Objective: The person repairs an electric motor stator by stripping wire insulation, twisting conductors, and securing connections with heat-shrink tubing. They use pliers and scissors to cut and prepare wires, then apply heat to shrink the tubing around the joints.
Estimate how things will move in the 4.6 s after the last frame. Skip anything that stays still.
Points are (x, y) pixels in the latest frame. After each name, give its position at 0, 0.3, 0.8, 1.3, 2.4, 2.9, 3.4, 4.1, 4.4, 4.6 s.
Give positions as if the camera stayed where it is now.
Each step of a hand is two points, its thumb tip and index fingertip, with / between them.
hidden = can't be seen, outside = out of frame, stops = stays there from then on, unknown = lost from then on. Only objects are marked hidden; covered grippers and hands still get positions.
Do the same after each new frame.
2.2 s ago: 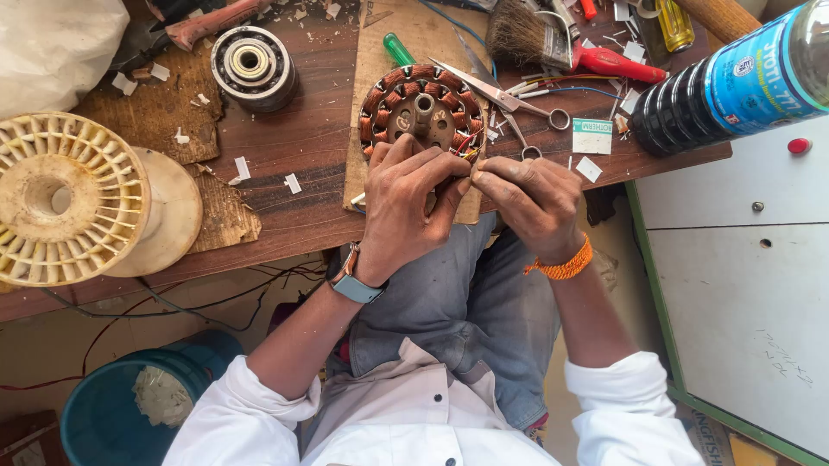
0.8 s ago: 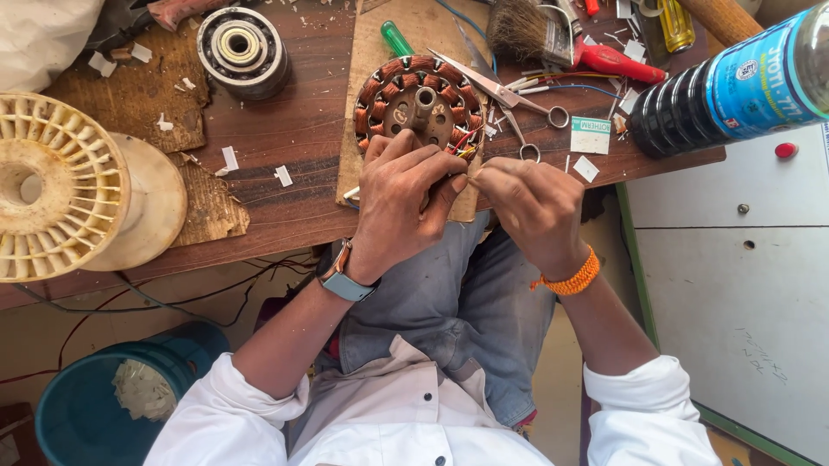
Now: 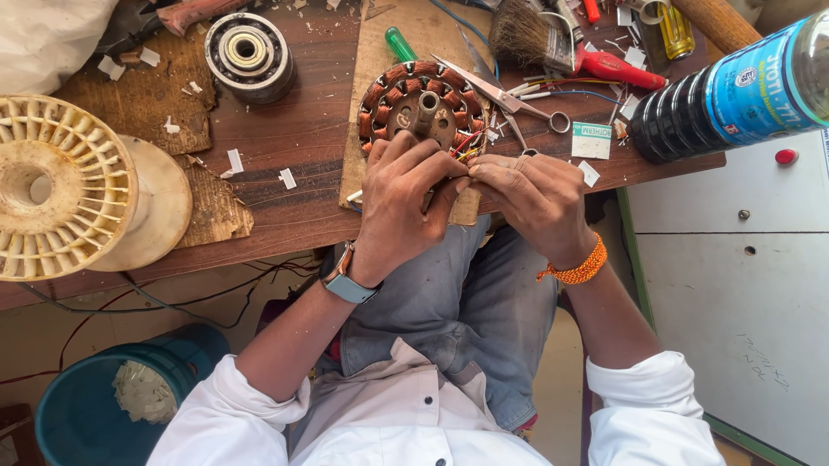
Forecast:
steel scissors: (505, 102) (505, 102) (505, 102) (509, 114) (448, 230) (460, 238) (470, 229) (468, 212) (468, 213) (474, 223)
left hand: (464, 182)/(459, 177) (464, 180)/(460, 173) (475, 199)/(472, 181) (462, 193)/(468, 188) (443, 192)/(449, 183) (446, 192)/(447, 182) (453, 174)/(462, 152) (441, 180)/(453, 164) (438, 182)/(456, 165) (443, 180)/(460, 162)
right hand: (471, 188)/(479, 166) (476, 179)/(480, 169) (566, 116)/(577, 124) (527, 173)/(540, 138) (416, 287)/(446, 239) (440, 287)/(450, 265) (439, 292)/(469, 240) (445, 274)/(473, 228) (446, 277)/(471, 232) (453, 274)/(466, 251)

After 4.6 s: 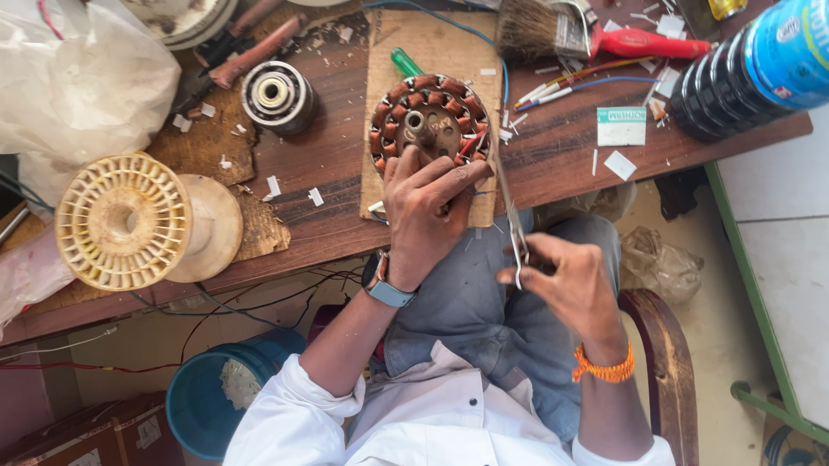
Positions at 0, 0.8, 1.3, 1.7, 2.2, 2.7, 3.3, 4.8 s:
steel scissors: (514, 223) (561, 195) (536, 115) (521, 122) stops
red, yellow and blue stator lead wires: (377, 208) (377, 208) (377, 208) (355, 218) (363, 199) (368, 209) (363, 212) (380, 221)
left hand: (474, 182)/(488, 163) (494, 152)/(488, 139) (375, 217)/(357, 177) (384, 198)/(373, 181) (382, 194)/(372, 159) (382, 192)/(371, 181) (353, 184)/(359, 189) (390, 226)/(388, 201)
right hand: (499, 275)/(514, 251) (553, 256)/(581, 198) (567, 153)/(570, 129) (412, 196)/(391, 165) (404, 177)/(402, 166) (390, 189)/(388, 172) (376, 206)/(375, 188) (401, 206)/(403, 193)

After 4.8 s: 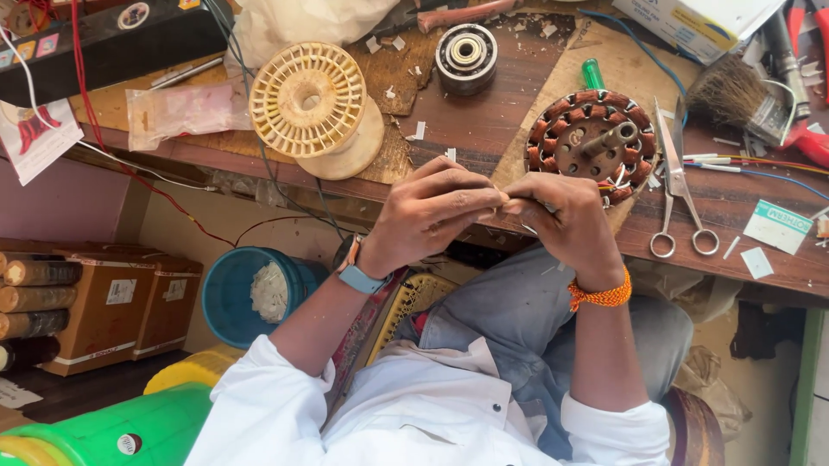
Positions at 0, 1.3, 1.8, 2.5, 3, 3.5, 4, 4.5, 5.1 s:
red, yellow and blue stator lead wires: (508, 198) (502, 207) (499, 199) (509, 193) (504, 197) (532, 182) (534, 193) (539, 207) (539, 207)
left hand: (486, 216)/(501, 192) (455, 183)/(462, 159) (489, 201)/(476, 198) (501, 171)/(479, 192) (488, 188)/(488, 200) (504, 181)/(499, 175) (373, 191)/(368, 184) (368, 259)/(366, 258) (450, 236)/(456, 248)
right hand: (501, 204)/(508, 194) (499, 207)/(513, 200) (490, 204)/(506, 199) (499, 199)/(512, 193) (497, 198)/(509, 190) (525, 180)/(532, 167) (569, 201)/(554, 161) (604, 317)/(586, 307) (542, 310)/(537, 324)

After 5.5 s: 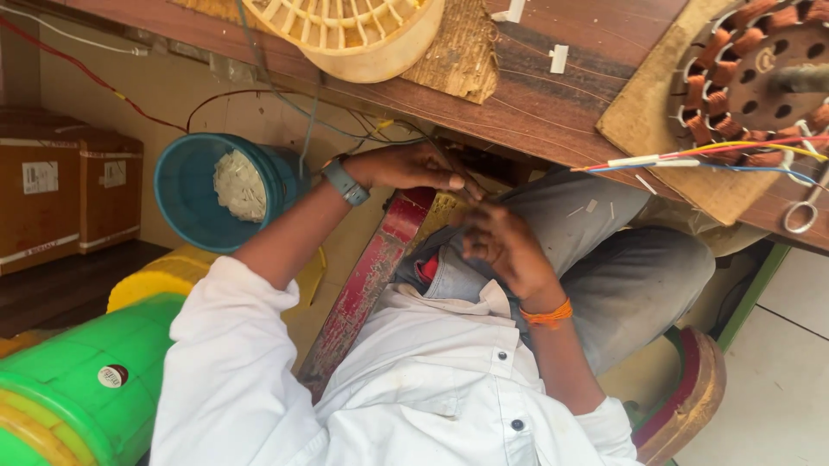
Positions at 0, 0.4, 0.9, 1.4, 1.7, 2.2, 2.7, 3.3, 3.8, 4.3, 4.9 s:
red, yellow and blue stator lead wires: (674, 160) (674, 160) (674, 160) (674, 160) (674, 160) (674, 160) (674, 160) (674, 160) (674, 160) (674, 160) (650, 163)
thin black wire: (473, 197) (532, 253) (583, 278) (585, 257) (573, 266) (529, 257) (554, 261) (544, 250) (544, 236) (535, 220) (552, 232)
left hand: (472, 187)/(487, 196) (371, 223)/(403, 229) (364, 147)/(339, 166) (556, 295)/(589, 243) (563, 271)/(580, 252) (507, 259)/(497, 257) (514, 246)/(528, 211) (529, 259)/(530, 250) (540, 238)/(534, 230) (534, 219)/(526, 216) (545, 153)/(547, 137)
right hand: (496, 207)/(464, 197) (711, 261)/(705, 264) outside (604, 262)/(690, 218) (572, 263)/(646, 214) (520, 274)/(561, 233) (597, 262)/(599, 262) (543, 251)/(526, 246) (538, 244)/(541, 241) (527, 227)/(535, 221) (582, 146)/(599, 131)

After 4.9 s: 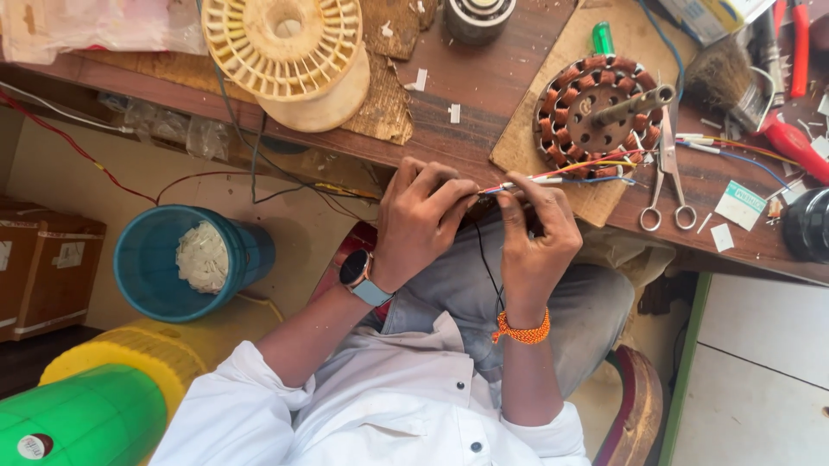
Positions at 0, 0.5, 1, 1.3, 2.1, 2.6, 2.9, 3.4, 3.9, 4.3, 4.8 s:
red, yellow and blue stator lead wires: (534, 181) (529, 167) (503, 178) (500, 172) (507, 185) (556, 173) (551, 156) (547, 159) (547, 161) (550, 161) (532, 157)
thin black wire: (490, 265) (487, 252) (507, 259) (508, 260) (489, 261) (500, 219) (480, 185) (470, 183) (488, 188) (478, 196) (451, 204)
left hand: (474, 199)/(473, 185) (474, 183)/(473, 174) (459, 202)/(461, 173) (471, 192)/(475, 170) (481, 197)/(483, 185) (469, 198)/(476, 188) (475, 182)/(477, 173) (458, 191)/(461, 173) (458, 217)/(476, 184) (461, 194)/(459, 184) (417, 243)/(411, 237)
right hand: (502, 191)/(513, 178) (489, 184)/(493, 172) (516, 173)/(510, 167) (513, 172)/(509, 164) (492, 195)/(493, 178) (488, 200)/(494, 183) (486, 185)/(488, 178) (474, 186)/(477, 173) (479, 196)/(489, 186) (480, 192)/(485, 183) (482, 206)/(502, 179)

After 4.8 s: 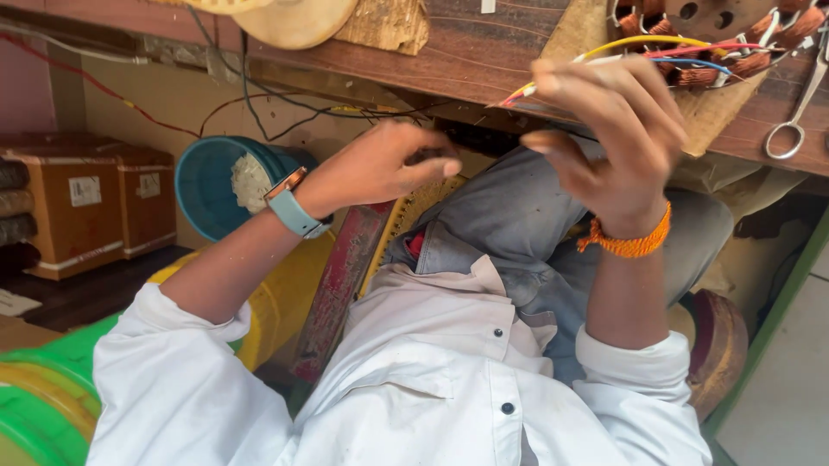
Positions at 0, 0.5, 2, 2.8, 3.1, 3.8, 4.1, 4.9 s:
copper-wound motor stator: (710, 16) (710, 16) (710, 16) outside outside outside outside outside
red, yellow and blue stator lead wires: (602, 54) (576, 80) (576, 80) hidden hidden hidden hidden hidden
yellow-taped corded heating tool: hidden hidden (584, 238) (773, 97) (786, 52) outside (769, 94) (765, 98)
left hand: (458, 170)/(453, 161) (448, 181)/(464, 143) (429, 265)/(461, 262) (644, 44)/(677, 22) (682, 39)/(747, 7) (730, 39)/(738, 3) (718, 54)/(738, 23) (736, 66)/(734, 44)
right hand: (529, 127)/(559, 88) (601, 229)/(603, 221) (608, 225)/(576, 189) (784, 74)/(767, 51) (779, 33)/(773, 30) outside/(815, 52) (774, 80)/(755, 83) (765, 87)/(755, 88)

